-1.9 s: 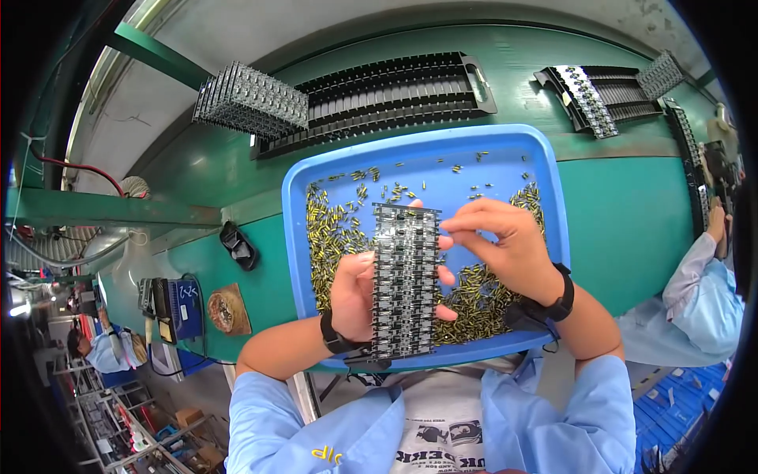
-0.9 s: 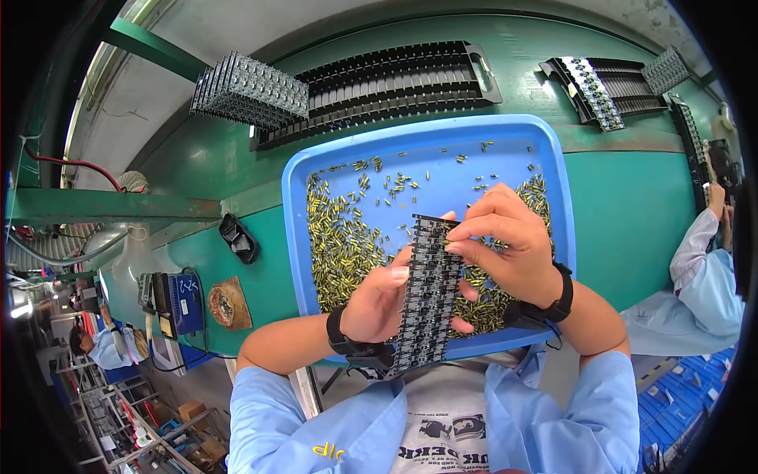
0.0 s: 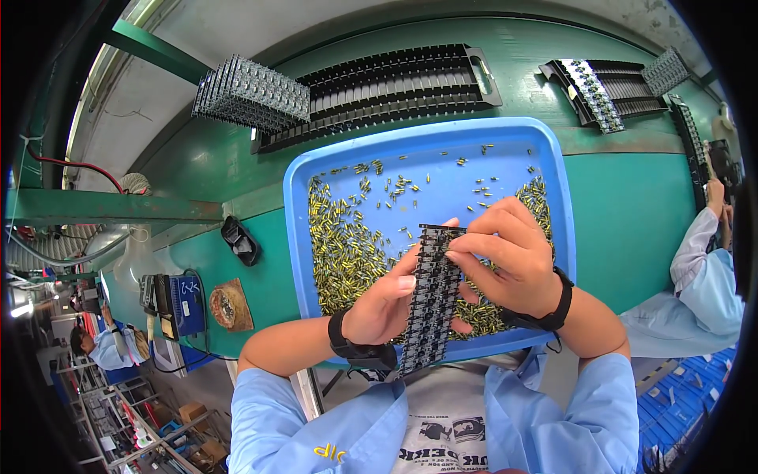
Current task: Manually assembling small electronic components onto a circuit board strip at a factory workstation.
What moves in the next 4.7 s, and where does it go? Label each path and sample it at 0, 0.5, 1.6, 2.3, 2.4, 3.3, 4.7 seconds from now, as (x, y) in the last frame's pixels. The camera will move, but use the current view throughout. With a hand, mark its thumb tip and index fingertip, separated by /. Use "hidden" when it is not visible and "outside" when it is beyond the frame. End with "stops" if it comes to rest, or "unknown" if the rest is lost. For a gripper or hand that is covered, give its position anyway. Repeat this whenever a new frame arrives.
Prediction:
circuit board strip: (432, 299) (426, 298) (411, 289) (420, 292) stops
left hand: (415, 278)/(452, 229) (405, 262)/(455, 238) (366, 261)/(430, 212) (385, 277)/(448, 228) (388, 280)/(451, 231) (385, 269)/(442, 221) (390, 265)/(444, 218)
right hand: (457, 258)/(458, 247) (468, 261)/(452, 242) (447, 290)/(446, 289) (480, 252)/(468, 237) (464, 267)/(445, 255) (474, 252)/(462, 238) (462, 256)/(460, 244)

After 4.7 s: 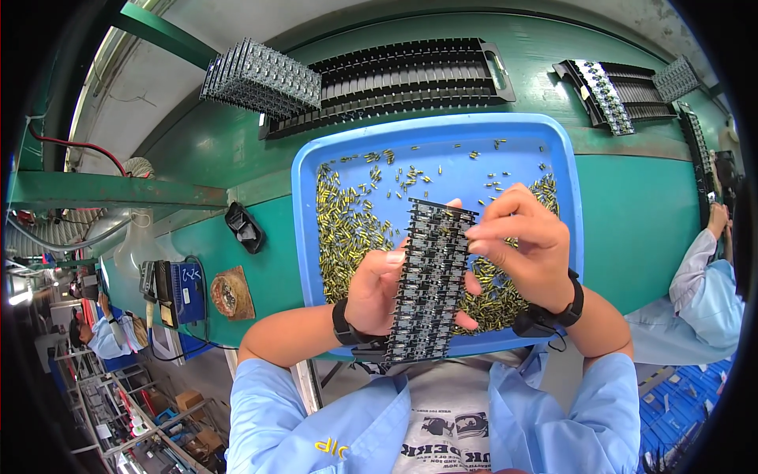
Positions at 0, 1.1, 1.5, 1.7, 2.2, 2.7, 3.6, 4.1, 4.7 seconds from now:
circuit board strip: (431, 282) (438, 291) (438, 293) (437, 291) (422, 277) (416, 270) (431, 279) (439, 288) (438, 290)
small yellow-black capacitor: (467, 239) (453, 261) (452, 260) (450, 251) hidden hidden hidden hidden hidden
small yellow-black capacitor: hidden hidden hidden hidden hidden hidden (459, 254) (450, 268) (444, 273)
left hand: (402, 256)/(456, 210) (418, 272)/(466, 222) (423, 272)/(463, 221) (416, 269)/(461, 218) (385, 245)/(439, 200) (372, 236)/(444, 200) (402, 250)/(454, 214) (415, 263)/(462, 220) (418, 265)/(463, 223)
right hand: (474, 250)/(472, 237) (467, 269)/(462, 258) (472, 272)/(460, 260) (469, 275)/(457, 257) (475, 267)/(475, 245) (460, 285)/(465, 283) (469, 256)/(465, 246) (471, 273)/(457, 267) (478, 280)/(451, 271)

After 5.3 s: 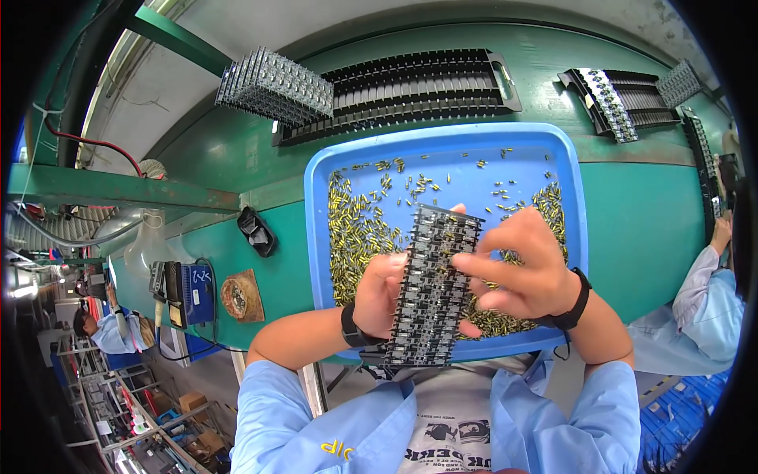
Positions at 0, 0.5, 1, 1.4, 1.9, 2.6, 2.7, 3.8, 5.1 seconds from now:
circuit board strip: (435, 287) (422, 273) (421, 273) (420, 271) (425, 272) (436, 284) (437, 284) (442, 289) (370, 266)
small yellow-black capacitor: hidden hidden hidden (474, 229) (483, 222) (468, 254) (464, 259) (450, 286) hidden
left hand: (408, 255)/(457, 218) (381, 233)/(449, 208) (386, 234)/(443, 206) (381, 232)/(448, 206) (387, 235)/(454, 214) (405, 251)/(460, 220) (406, 253)/(458, 218) (418, 264)/(458, 223) (318, 233)/(374, 170)
right hand: (473, 292)/(468, 264) (467, 318)/(466, 310) (463, 299)/(458, 296) (481, 238)/(478, 229) (487, 229)/(479, 215) (474, 261)/(475, 247) (473, 263)/(474, 250) (471, 296)/(454, 286) (526, 241)/(542, 188)

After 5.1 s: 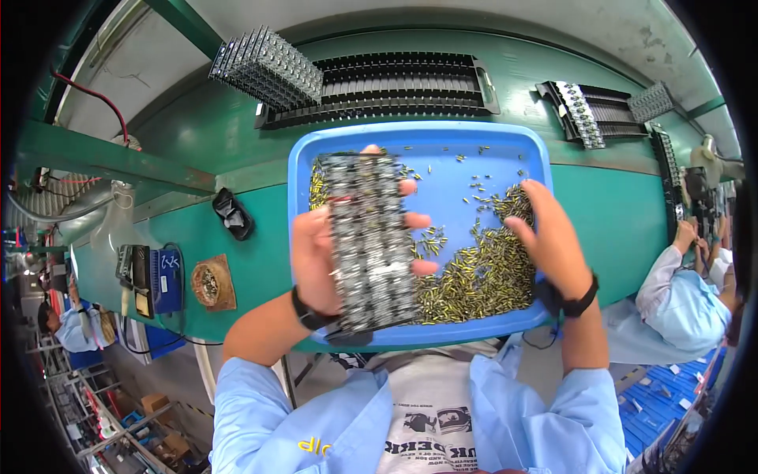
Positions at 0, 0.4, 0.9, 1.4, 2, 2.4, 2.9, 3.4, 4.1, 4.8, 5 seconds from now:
circuit board strip: (370, 242) (253, 294) (288, 303) (347, 260) (403, 238) (404, 233) (406, 234) (408, 233) (413, 235) (418, 238) (417, 239)
blue plastic tray of components: (422, 231) (424, 231) (437, 233) (449, 228) stops
small yellow-black capacitor: hidden hidden hidden hidden hidden hidden (448, 230) (449, 229) (442, 232) (440, 237) (432, 244)
left hand: (324, 205)/(375, 151) (221, 285)/(243, 240) (251, 289)/(276, 251) (302, 224)/(361, 182) (368, 199)/(436, 192) (371, 195)/(433, 190) (378, 198)/(440, 195) (379, 199)/(440, 196) (384, 201)/(442, 195) (390, 205)/(444, 198) (391, 209)/(443, 201)
right hand: (505, 231)/(521, 184) (496, 269)/(518, 220) (555, 247)/(572, 212) (486, 274)/(507, 237) (448, 301)/(442, 299) (449, 278)/(440, 270) (452, 235)/(447, 222) (454, 234)/(443, 221) (452, 237)/(444, 229) (443, 244)/(444, 234) (439, 249)/(441, 239)

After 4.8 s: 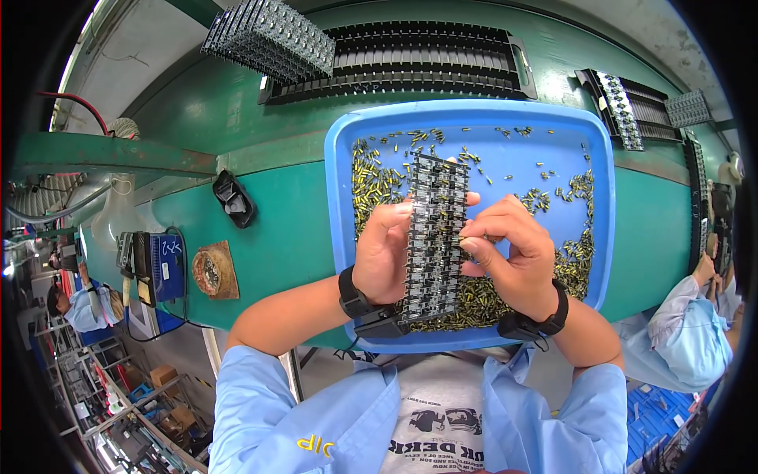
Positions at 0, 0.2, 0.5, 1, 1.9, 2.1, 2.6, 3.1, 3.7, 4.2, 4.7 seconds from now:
circuit board strip: (436, 238) (435, 240) (439, 244) (442, 244) (440, 241) (435, 241) (420, 233) (420, 233) (415, 227) (424, 230) (439, 239)
small yellow-black capacitor: (461, 238) (452, 245) (449, 250) (449, 253) (446, 245) (443, 245) hidden hidden hidden hidden hidden
small yellow-black capacitor: hidden hidden hidden hidden hidden hidden hidden hidden (468, 222) (476, 225) (443, 259)
left hand: (406, 199)/(467, 192) (406, 203)/(466, 195) (414, 210)/(461, 192) (418, 216)/(462, 192) (411, 208)/(462, 193) (408, 202)/(473, 197) (378, 187)/(451, 175) (381, 188)/(459, 185) (373, 184)/(453, 181) (391, 189)/(460, 181) (414, 203)/(462, 189)
right hand: (464, 246)/(466, 236) (459, 251)/(462, 242) (457, 257)/(459, 247) (457, 258)/(460, 249) (468, 261)/(452, 247) (467, 266)/(451, 249) (451, 286)/(458, 275) (446, 285)/(455, 280) (475, 235)/(467, 229) (483, 230)/(481, 221) (460, 261)/(450, 256)

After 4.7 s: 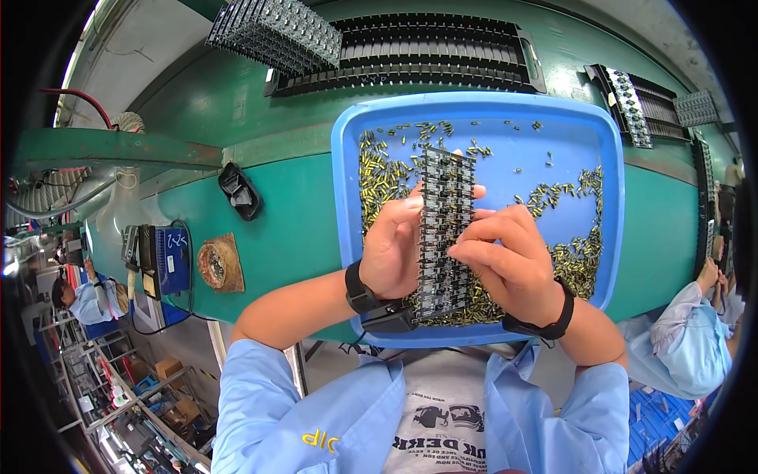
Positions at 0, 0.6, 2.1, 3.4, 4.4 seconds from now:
circuit board strip: (445, 233) (447, 236) (443, 234) (429, 216) (436, 222)
left hand: (420, 196)/(469, 183) (424, 198)/(468, 186) (412, 171)/(465, 156) (388, 172)/(465, 168) (398, 179)/(467, 175)
right hand: (466, 256)/(456, 251) (476, 259)/(461, 251) outside (484, 285)/(464, 274) (466, 245)/(465, 233)

